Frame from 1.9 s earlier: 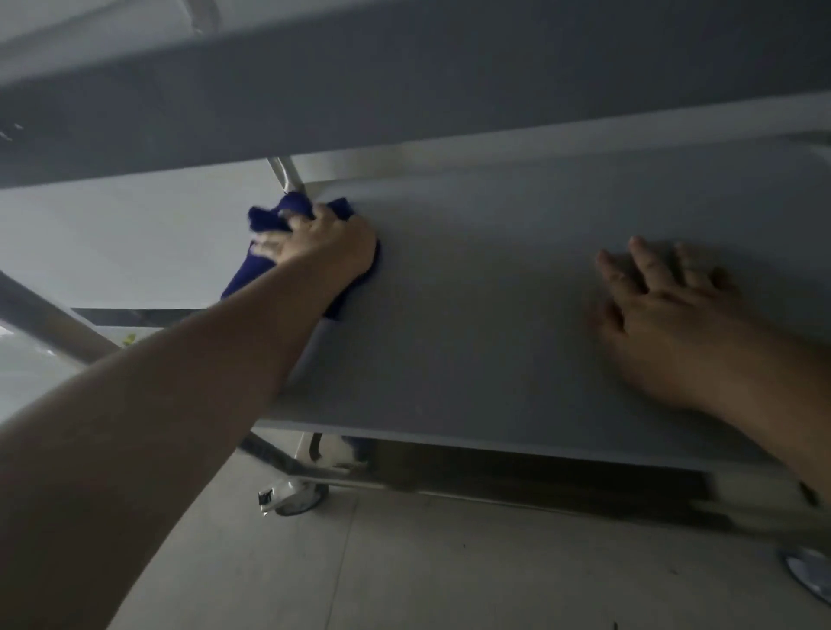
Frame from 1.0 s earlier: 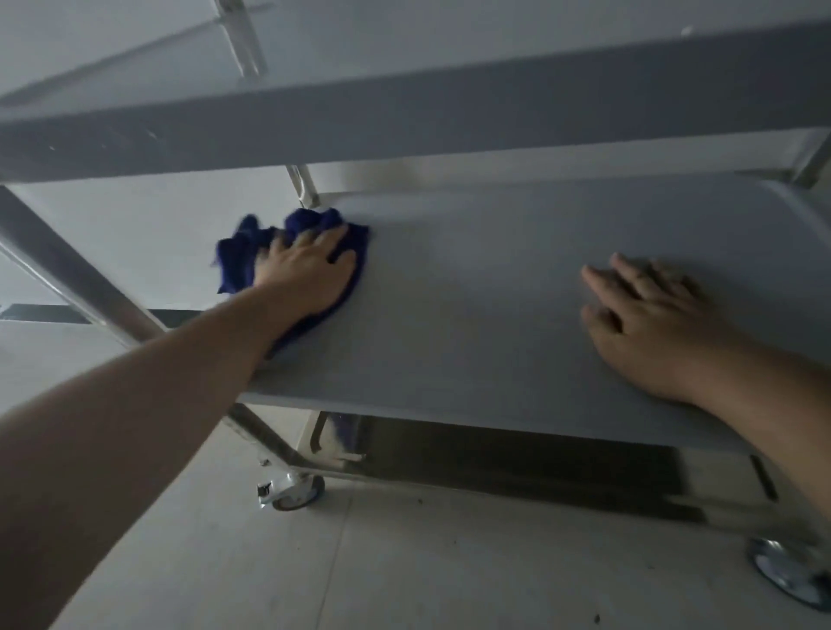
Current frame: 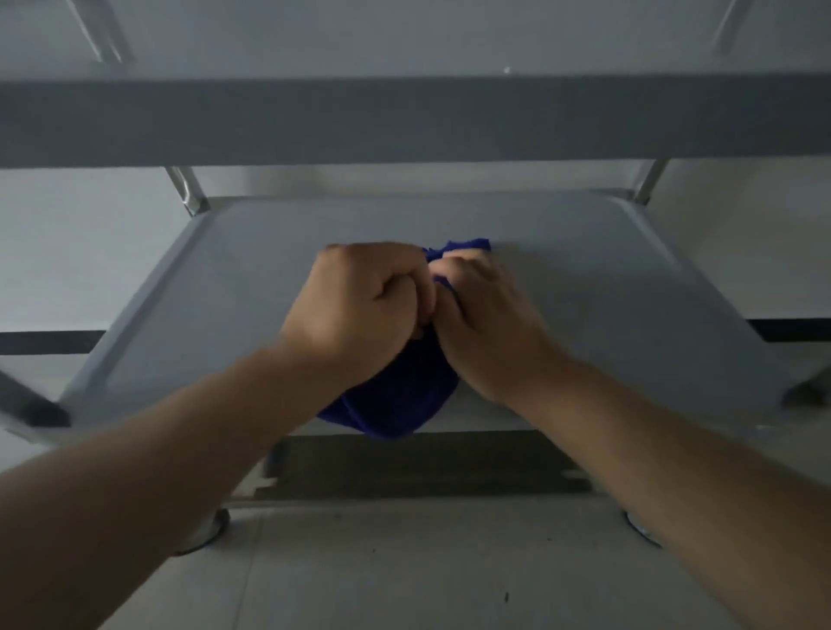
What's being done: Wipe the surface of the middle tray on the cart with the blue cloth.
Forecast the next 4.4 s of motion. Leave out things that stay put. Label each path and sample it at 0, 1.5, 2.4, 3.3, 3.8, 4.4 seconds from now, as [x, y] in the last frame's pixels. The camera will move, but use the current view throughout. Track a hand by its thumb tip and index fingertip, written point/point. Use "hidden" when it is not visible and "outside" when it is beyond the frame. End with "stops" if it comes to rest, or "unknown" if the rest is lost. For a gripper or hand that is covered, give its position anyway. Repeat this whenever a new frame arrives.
blue cloth: [409, 351] [650, 264] [606, 203] [627, 328] [526, 221] [688, 332]
left hand: [390, 292]/[432, 309] [488, 428]/[453, 336] [474, 443]/[458, 337] [474, 440]/[453, 339] stops
right hand: [443, 283]/[435, 303] [631, 261]/[705, 273] [602, 185]/[621, 213] [597, 355]/[626, 329] [519, 220]/[533, 203] [739, 329]/[747, 339]

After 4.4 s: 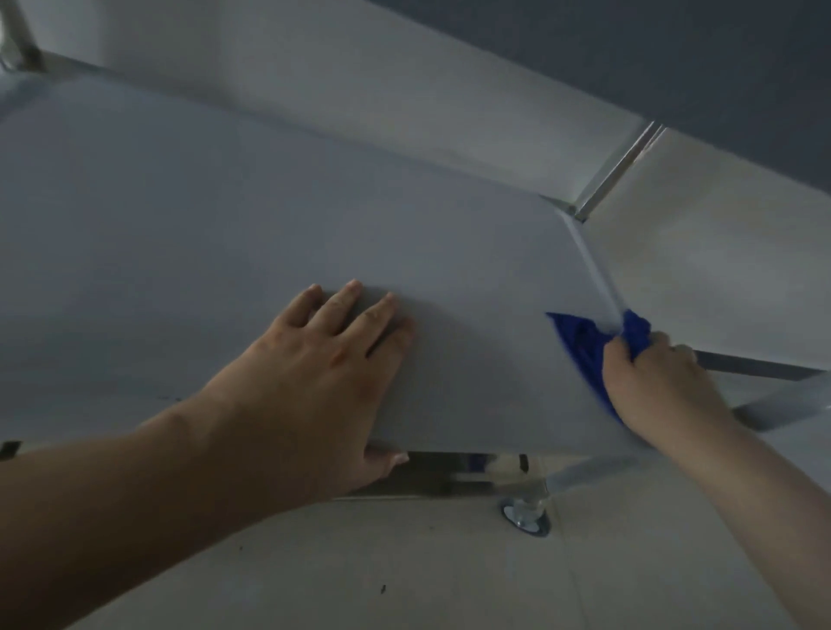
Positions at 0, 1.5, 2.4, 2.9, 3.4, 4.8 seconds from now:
blue cloth: [604, 353] [429, 552] [328, 460] [326, 472] [105, 439] [289, 418]
left hand: [399, 460]/[387, 328] outside [283, 493]/[297, 428] [358, 524]/[347, 442] [147, 456]/[104, 412] [331, 433]/[305, 428]
right hand: [650, 360]/[648, 368] [394, 490]/[416, 502] [344, 485]/[317, 463] [386, 495]/[401, 476] [391, 499]/[404, 484] [394, 507]/[411, 483]

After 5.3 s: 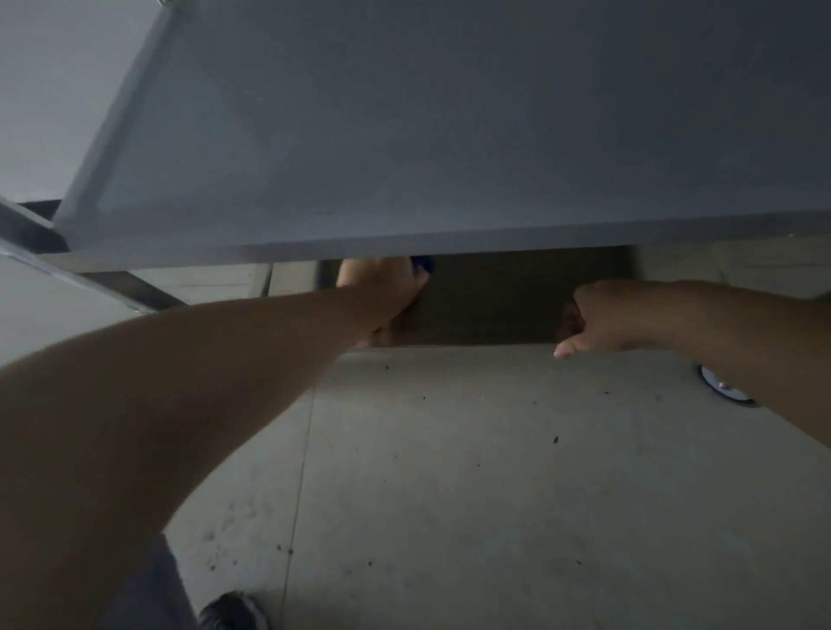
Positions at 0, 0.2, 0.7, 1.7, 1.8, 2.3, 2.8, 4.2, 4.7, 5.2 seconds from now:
blue cloth: [413, 268] [316, 278] [534, 293] [297, 283] [294, 285] [503, 273] [518, 291] [504, 287] [578, 304] [675, 310]
left hand: [416, 265]/[407, 260] [331, 282]/[296, 261] [548, 332]/[555, 271] [296, 276]/[270, 280] [302, 285]/[260, 286] [558, 281]/[509, 257] [424, 352]/[400, 352] [431, 349]/[409, 347] [431, 350]/[409, 346] [503, 341]/[486, 333]
right hand: [551, 359]/[581, 344] [548, 360]/[574, 344] [551, 356]/[577, 342] [553, 356]/[583, 332] [552, 356]/[582, 331] [564, 326]/[588, 321] [527, 325]/[520, 296] [480, 274]/[497, 270] [592, 361]/[599, 302] [657, 351]/[681, 322]

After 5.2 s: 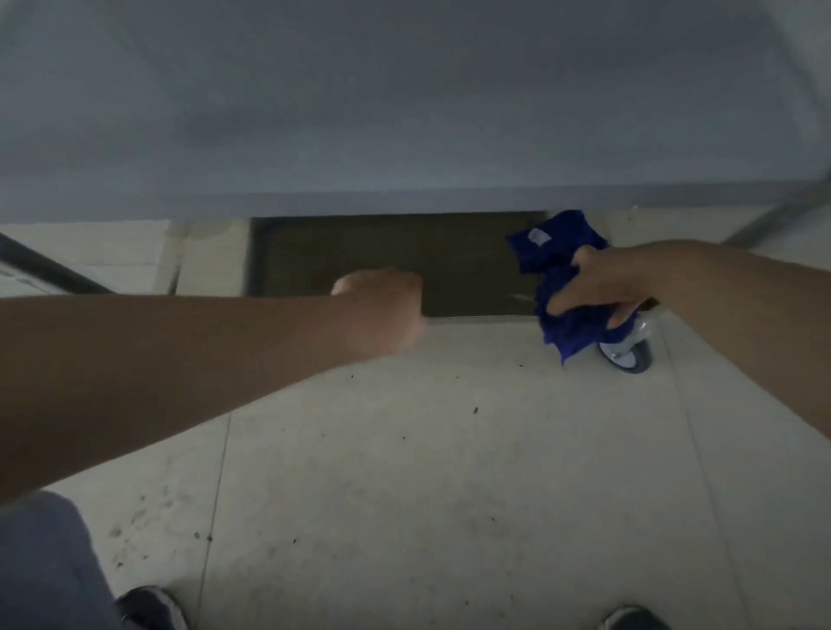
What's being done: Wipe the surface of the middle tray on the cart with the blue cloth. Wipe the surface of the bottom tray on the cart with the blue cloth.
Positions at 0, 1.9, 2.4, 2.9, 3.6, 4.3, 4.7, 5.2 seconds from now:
blue cloth: [569, 283] [207, 279] [571, 263] [564, 265] [265, 281] [16, 319] [104, 315] [117, 306]
left hand: [420, 311]/[405, 305] [227, 340]/[209, 261] [565, 306]/[567, 270] [556, 320]/[566, 256] [264, 337]/[261, 254] [58, 329]/[42, 292] [119, 349]/[99, 298] unknown
right hand: [553, 318]/[575, 295] [550, 272]/[556, 301] unknown

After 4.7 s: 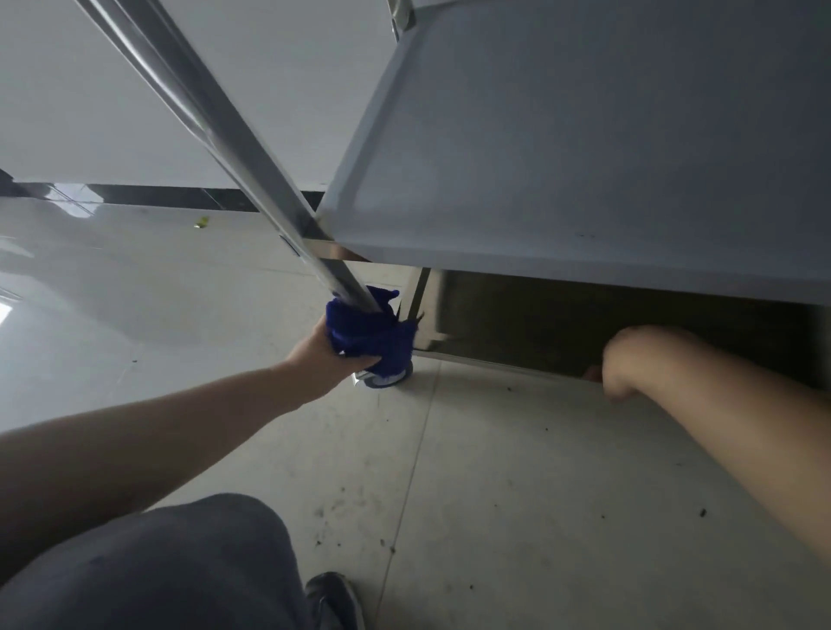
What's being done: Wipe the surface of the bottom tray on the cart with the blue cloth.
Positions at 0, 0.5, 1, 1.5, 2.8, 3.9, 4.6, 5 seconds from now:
blue cloth: [370, 333] [379, 327] [388, 321] [349, 273] [341, 274] [290, 245] [269, 176] [200, 56]

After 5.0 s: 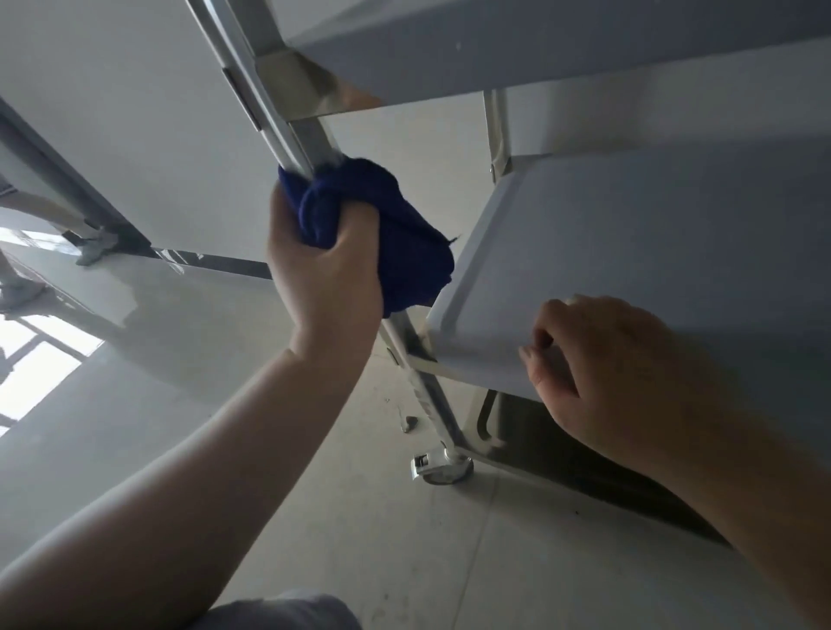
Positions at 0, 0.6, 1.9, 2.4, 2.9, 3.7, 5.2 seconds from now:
blue cloth: [370, 231] [365, 188] [419, 327] [379, 244] [294, 177] outside outside
left hand: [354, 209]/[342, 200] [340, 137]/[321, 127] [403, 325]/[400, 292] [363, 245]/[350, 207] [240, 123]/[306, 114] outside outside
right hand: [531, 353]/[561, 357] [523, 355]/[556, 356] [495, 393]/[545, 359] [500, 398]/[556, 362] unknown

